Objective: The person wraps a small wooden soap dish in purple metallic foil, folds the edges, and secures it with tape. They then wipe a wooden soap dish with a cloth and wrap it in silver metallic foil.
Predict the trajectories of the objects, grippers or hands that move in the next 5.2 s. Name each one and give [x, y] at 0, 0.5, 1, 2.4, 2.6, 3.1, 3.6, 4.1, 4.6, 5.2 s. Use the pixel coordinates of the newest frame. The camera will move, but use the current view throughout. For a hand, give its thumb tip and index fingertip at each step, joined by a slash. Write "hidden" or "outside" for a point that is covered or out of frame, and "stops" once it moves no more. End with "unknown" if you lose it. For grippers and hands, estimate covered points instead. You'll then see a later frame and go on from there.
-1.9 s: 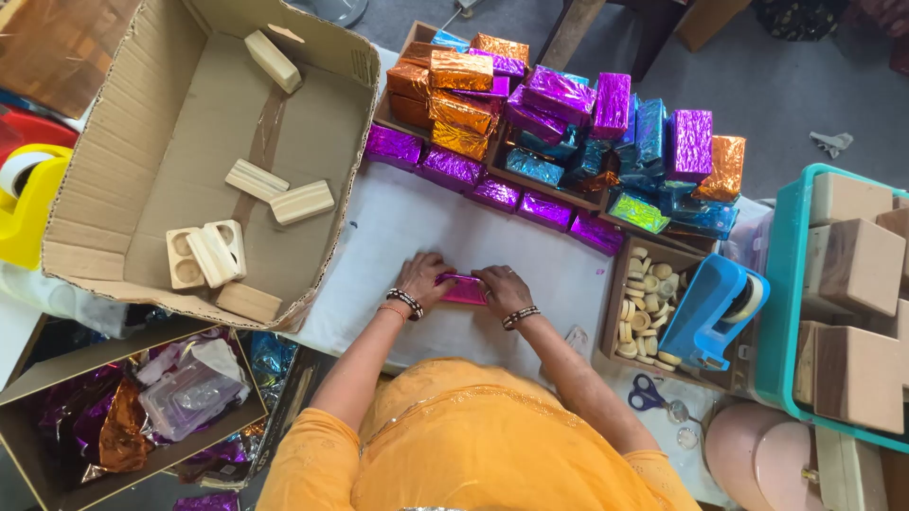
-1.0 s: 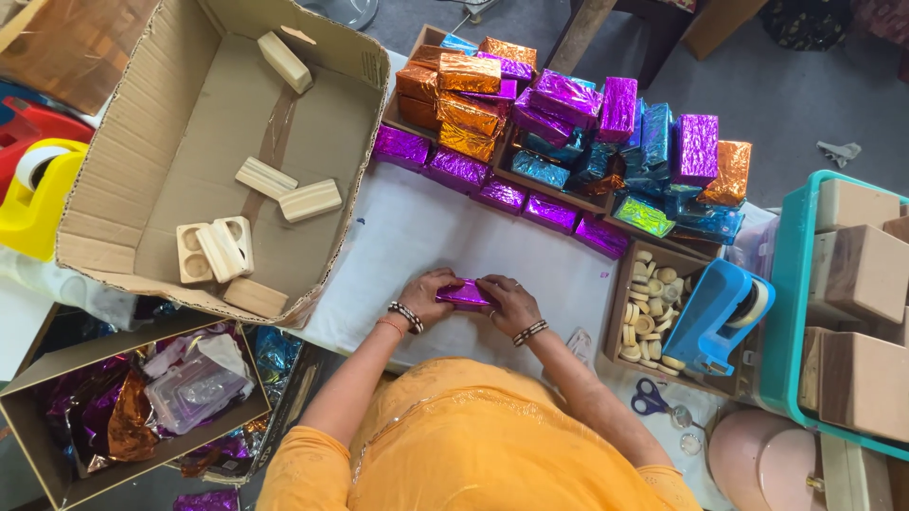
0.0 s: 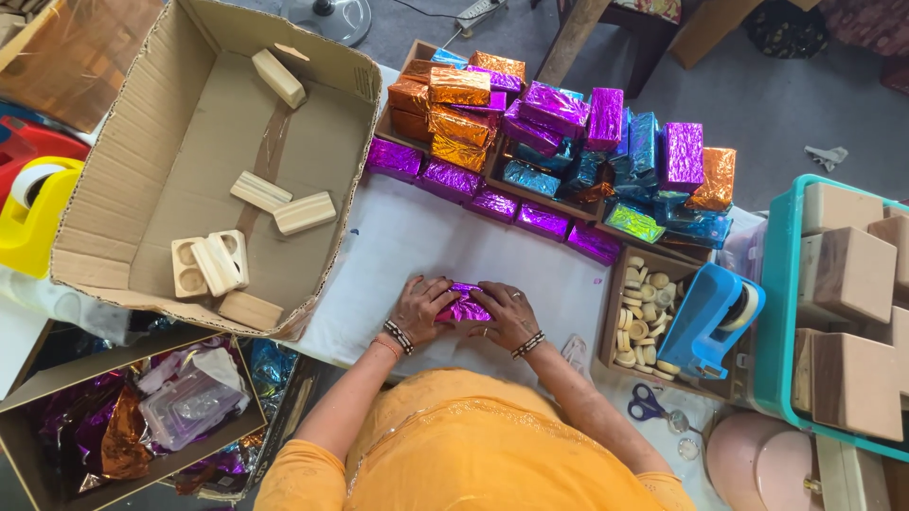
wooden soap dish in purple foil: [464, 305] [466, 290] [460, 278] [473, 275] stops
pale pink cloth: [574, 356] [574, 356] [574, 356] [574, 356] [574, 356] [574, 356] [577, 394] stops
left hand: [453, 327]/[458, 292] [444, 283]/[456, 274] [447, 270]/[451, 267] [463, 289]/[471, 277] [461, 290]/[470, 280] [461, 292]/[467, 280] stops
right hand: [472, 331]/[474, 291] [494, 294]/[478, 275] [494, 295]/[479, 275] [488, 316]/[485, 281] [486, 320]/[483, 289] [522, 336]/[528, 310] [549, 370]/[559, 350] [556, 372]/[558, 358] [706, 357]/[706, 362] [707, 351]/[704, 357]

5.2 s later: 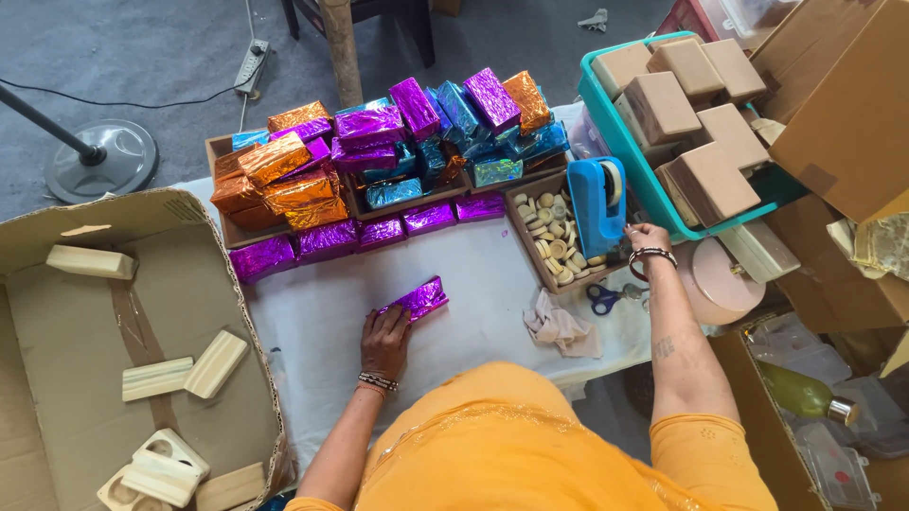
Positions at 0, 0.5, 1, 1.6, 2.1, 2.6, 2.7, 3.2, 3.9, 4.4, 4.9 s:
wooden soap dish in purple foil: [413, 302] [412, 303] [411, 303] [410, 304] [418, 299] [412, 295] [411, 296] [410, 295] [417, 296] [425, 275] [443, 294]
left hand: [408, 325]/[407, 310] [408, 325]/[406, 310] [407, 325]/[405, 310] [405, 326]/[404, 312] [413, 321]/[411, 307] [407, 318]/[408, 304] [407, 318]/[407, 304] [401, 319]/[407, 295] [410, 318]/[409, 297] [433, 303]/[391, 270] [436, 308]/[413, 283]
right hand: [626, 226]/[627, 232] [626, 227]/[626, 229] [627, 242]/[628, 245] [627, 257]/[628, 260] [549, 286]/[547, 279] [422, 299]/[426, 296] [420, 300]/[425, 298] [417, 302]/[431, 303] [432, 307]/[445, 305] [433, 293]/[444, 280] [459, 303]/[460, 279]

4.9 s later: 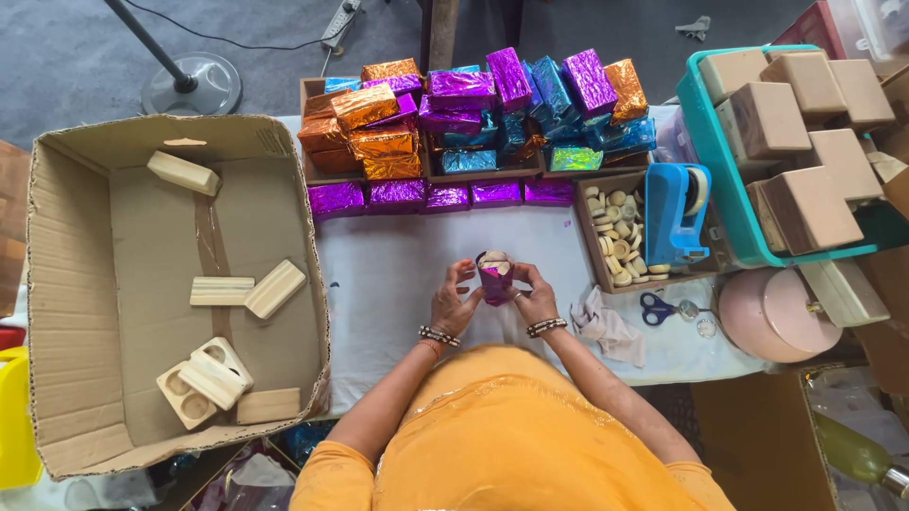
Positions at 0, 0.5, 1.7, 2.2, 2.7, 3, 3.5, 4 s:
left hand: [486, 288]/[469, 260] [496, 280]/[497, 274] [493, 282]/[497, 277] [498, 286]/[504, 278] [490, 289]/[506, 274] [485, 286]/[500, 273] stops
right hand: [508, 288]/[512, 266] [512, 286]/[516, 269] [505, 288]/[505, 274] [519, 288]/[511, 276] [528, 292]/[524, 284] [664, 253]/[663, 250] [688, 239]/[690, 243] [696, 250]/[694, 255]

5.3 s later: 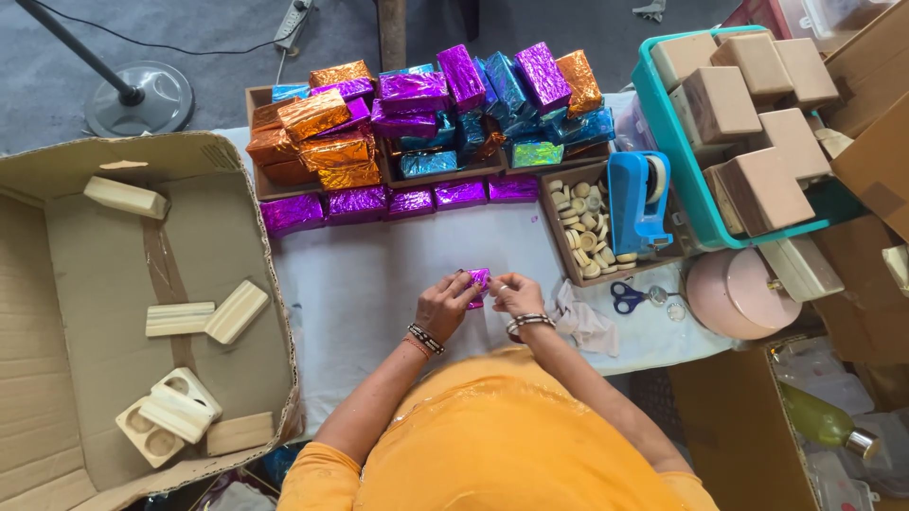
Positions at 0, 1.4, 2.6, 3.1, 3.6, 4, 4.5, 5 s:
wooden soap dish in purple foil: [477, 287] [481, 286] [460, 276] [473, 281] [472, 293] [473, 296] [472, 284] [475, 283]
left hand: [467, 294]/[477, 283] [467, 293]/[477, 276] [433, 284]/[415, 262] [460, 300]/[449, 265] [471, 300]/[471, 278] [470, 302]/[472, 283] [473, 294]/[467, 262] [475, 290]/[473, 279]
right hand: [492, 279]/[493, 282] [484, 284]/[497, 287] [475, 296]/[474, 291] [481, 291]/[486, 269] [480, 302]/[482, 272] [476, 305]/[477, 279] [485, 291]/[482, 267] [481, 289]/[483, 272]

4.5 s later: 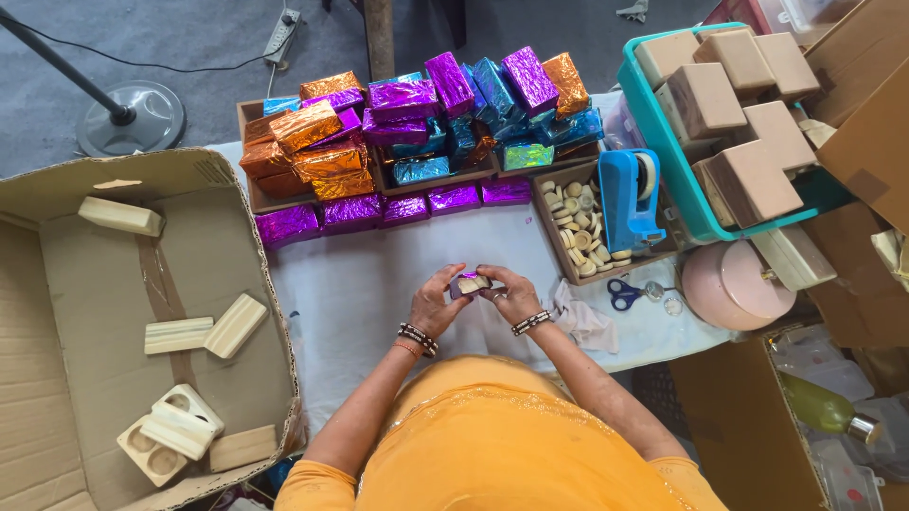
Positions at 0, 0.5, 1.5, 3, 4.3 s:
left hand: [470, 297]/[464, 265] [472, 293]/[470, 282] [474, 297]/[465, 272] [463, 295]/[463, 277] [460, 295]/[463, 283]
right hand: [483, 294]/[479, 270] [479, 291]/[480, 275] [480, 295]/[480, 277] [475, 292]/[471, 277] [645, 220]/[646, 223]

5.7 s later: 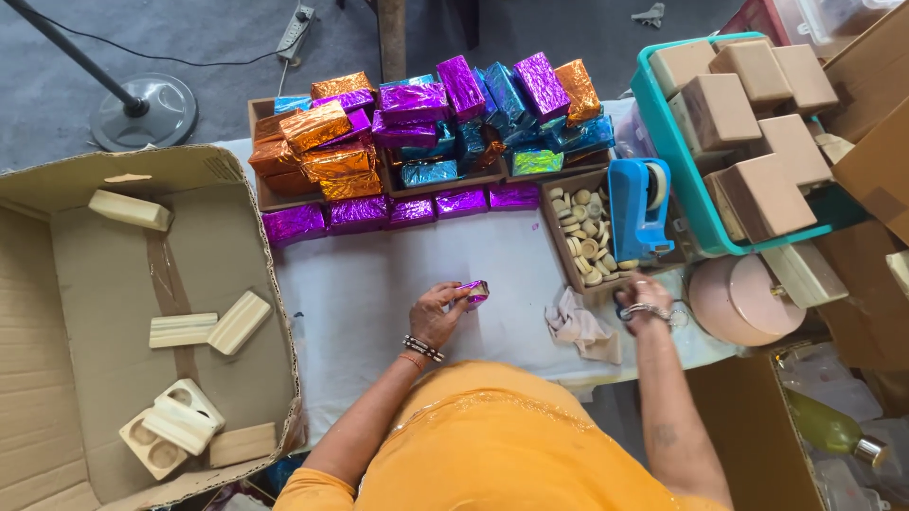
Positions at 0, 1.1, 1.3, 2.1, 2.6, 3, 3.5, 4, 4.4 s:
left hand: [465, 298]/[467, 289] [472, 306]/[462, 293] [472, 309]/[474, 291] [474, 311]/[473, 292] [477, 314]/[475, 294] [475, 312]/[470, 289] [470, 300]/[459, 281] [467, 319]/[453, 266] [462, 316]/[463, 281]
right hand: [634, 275]/[636, 274] [479, 297]/[482, 306] [477, 295]/[483, 307] [478, 300]/[491, 296] [479, 300]/[493, 299] [483, 303]/[492, 307] [472, 314]/[489, 281] [473, 310]/[480, 277] [476, 315]/[471, 278]

